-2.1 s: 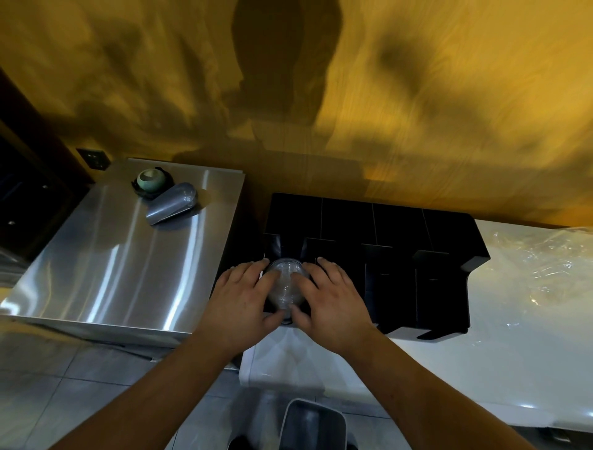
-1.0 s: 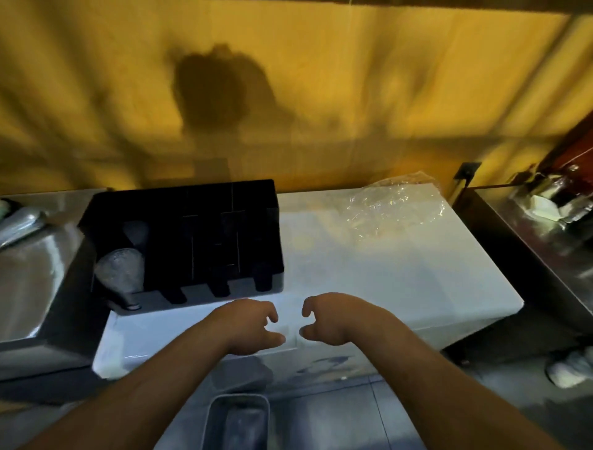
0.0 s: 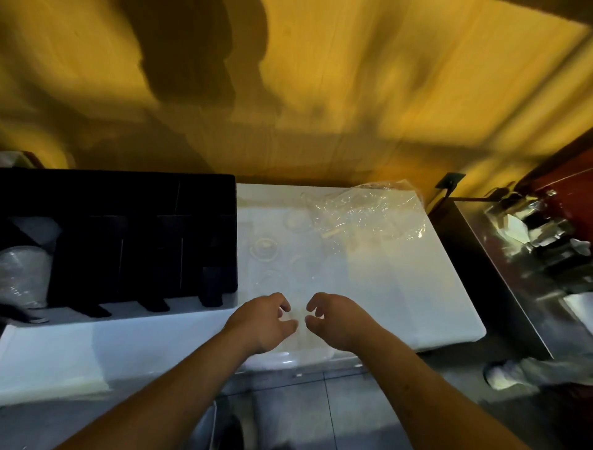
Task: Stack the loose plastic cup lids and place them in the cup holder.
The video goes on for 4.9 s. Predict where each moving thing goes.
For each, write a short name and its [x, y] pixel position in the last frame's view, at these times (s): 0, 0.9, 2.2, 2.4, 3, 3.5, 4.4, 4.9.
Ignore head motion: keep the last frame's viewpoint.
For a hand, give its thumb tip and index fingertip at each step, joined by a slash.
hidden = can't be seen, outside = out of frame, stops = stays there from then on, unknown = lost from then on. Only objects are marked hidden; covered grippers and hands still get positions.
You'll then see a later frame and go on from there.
clear plastic cup lid: hidden hidden [268, 271] [273, 275] [276, 273] [281, 269] [264, 267] [279, 258]
clear plastic cup lid: hidden hidden [302, 263] [304, 265] [305, 248] [288, 254] hidden hidden
clear plastic cup lid: hidden hidden hidden hidden [287, 230] [287, 230] [278, 233] [286, 246]
left hand: [299, 317]/[288, 305] [307, 275]/[290, 273] [287, 295]/[271, 263] [282, 282]/[274, 272] [271, 260]/[277, 259] [288, 251]/[283, 252] [262, 261]/[260, 258] [277, 244]/[284, 244]
right hand: [304, 314]/[308, 306] [310, 277]/[305, 269] [303, 283]/[299, 249] [307, 274]/[303, 249] [313, 250]/[308, 242] [289, 250]/[287, 247] [281, 234]/[277, 232] [296, 248]/[285, 241]

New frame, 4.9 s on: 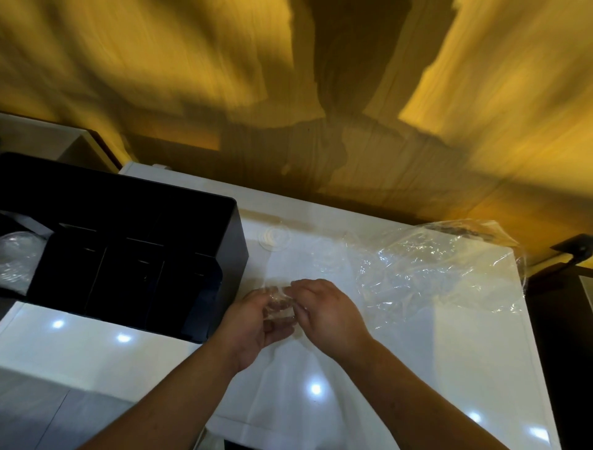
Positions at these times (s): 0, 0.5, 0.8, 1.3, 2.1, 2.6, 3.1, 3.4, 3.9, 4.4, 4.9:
clear plastic cup lid: [277, 308] [275, 306] [276, 297] [278, 292] [281, 296] [267, 294] [264, 293] [265, 295] [278, 296] [277, 308] [275, 332]
clear plastic cup lid: [327, 256] [327, 256] [327, 256] [325, 257] [291, 287] [280, 286] hidden hidden hidden hidden hidden
clear plastic cup lid: [272, 238] [272, 238] [272, 238] [272, 238] [272, 238] [272, 238] [272, 238] [279, 236] [297, 284] [283, 299] hidden
left hand: [277, 292]/[288, 292] [272, 283]/[284, 288] [274, 290]/[277, 283] [281, 288]/[278, 277] [272, 285]/[285, 283] [270, 292]/[269, 283] [265, 290]/[266, 285] [264, 292]/[266, 286] [270, 297]/[278, 286] [275, 290]/[279, 289] [288, 330]/[290, 315]
right hand: [299, 304]/[289, 290] [287, 310]/[286, 286] [313, 272]/[316, 243] [310, 270]/[321, 240] [278, 304]/[289, 271] [269, 290]/[276, 267] [263, 254]/[272, 219] [281, 238]/[278, 231] [301, 278]/[296, 277] [286, 296]/[293, 274] [258, 362]/[282, 297]

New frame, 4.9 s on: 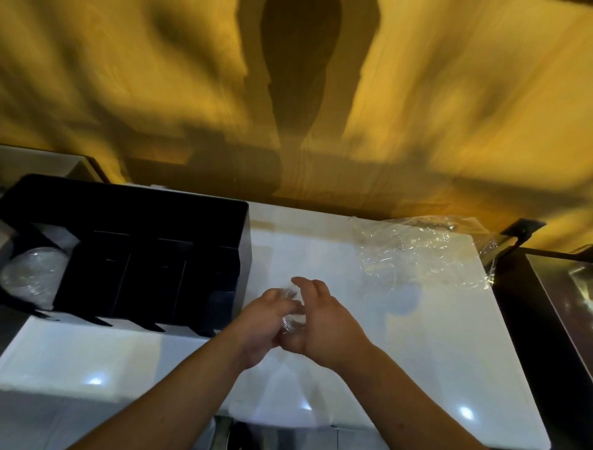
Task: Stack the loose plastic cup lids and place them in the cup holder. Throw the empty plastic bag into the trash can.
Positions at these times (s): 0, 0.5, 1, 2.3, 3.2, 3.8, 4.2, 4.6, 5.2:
clear plastic cup lid: [292, 309] [269, 339] [148, 335] [24, 263] [26, 267] [27, 267] [27, 267] [27, 267] hidden
left hand: [303, 306]/[301, 296] [272, 341]/[271, 325] [127, 340]/[142, 319] outside outside outside [56, 372]/[71, 360] [219, 409]/[216, 395] [385, 413]/[365, 393]
right hand: [281, 334]/[294, 279] [260, 373]/[273, 301] [106, 376]/[126, 316] outside/[22, 255] outside/[30, 255] outside/[31, 267] [77, 360]/[103, 357] [233, 411]/[248, 402] [403, 434]/[406, 410]

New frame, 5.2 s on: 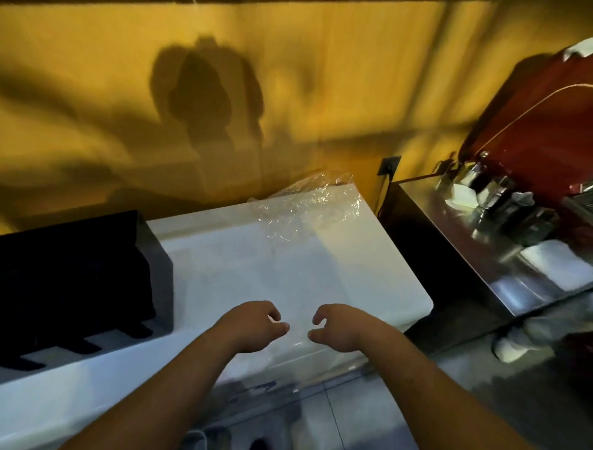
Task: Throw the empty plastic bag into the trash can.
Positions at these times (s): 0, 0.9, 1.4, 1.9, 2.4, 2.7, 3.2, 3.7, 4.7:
clear plastic bag: [306, 206] [306, 206] [306, 206] [296, 207] [288, 212] [269, 223] [254, 230] [258, 223] [266, 227]
left hand: [289, 320]/[279, 316] [299, 256]/[290, 259] [311, 207]/[302, 204] [303, 221]/[286, 206] [305, 219]/[291, 213] [274, 218]/[266, 211] [234, 232]/[233, 232] [238, 218]/[241, 221] [233, 229]/[241, 229]
right hand: [308, 329]/[314, 316] [328, 255]/[332, 253] [328, 202]/[327, 205] [326, 212]/[326, 218] [289, 202]/[295, 214] [276, 217]/[277, 223] [276, 196]/[280, 212] [284, 201]/[282, 223] [293, 221]/[288, 219]

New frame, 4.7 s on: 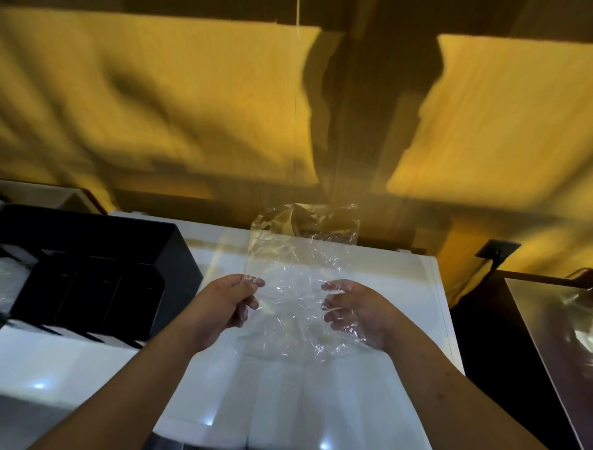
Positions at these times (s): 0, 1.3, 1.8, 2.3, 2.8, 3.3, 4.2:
clear plastic bag: [298, 286] [245, 296] [220, 299] [242, 342] [256, 336] [227, 363] [57, 409]
left hand: [253, 283]/[262, 286] [210, 279]/[197, 281] [200, 312]/[209, 307] [210, 335]/[224, 332] [225, 338]/[225, 330] [213, 351]/[216, 306] [12, 431]/[4, 416]
right hand: [325, 300]/[322, 291] [279, 306]/[270, 300] [238, 342]/[248, 326] [244, 346]/[244, 330] [273, 342]/[271, 347] [227, 353]/[227, 360] [56, 400]/[61, 383]

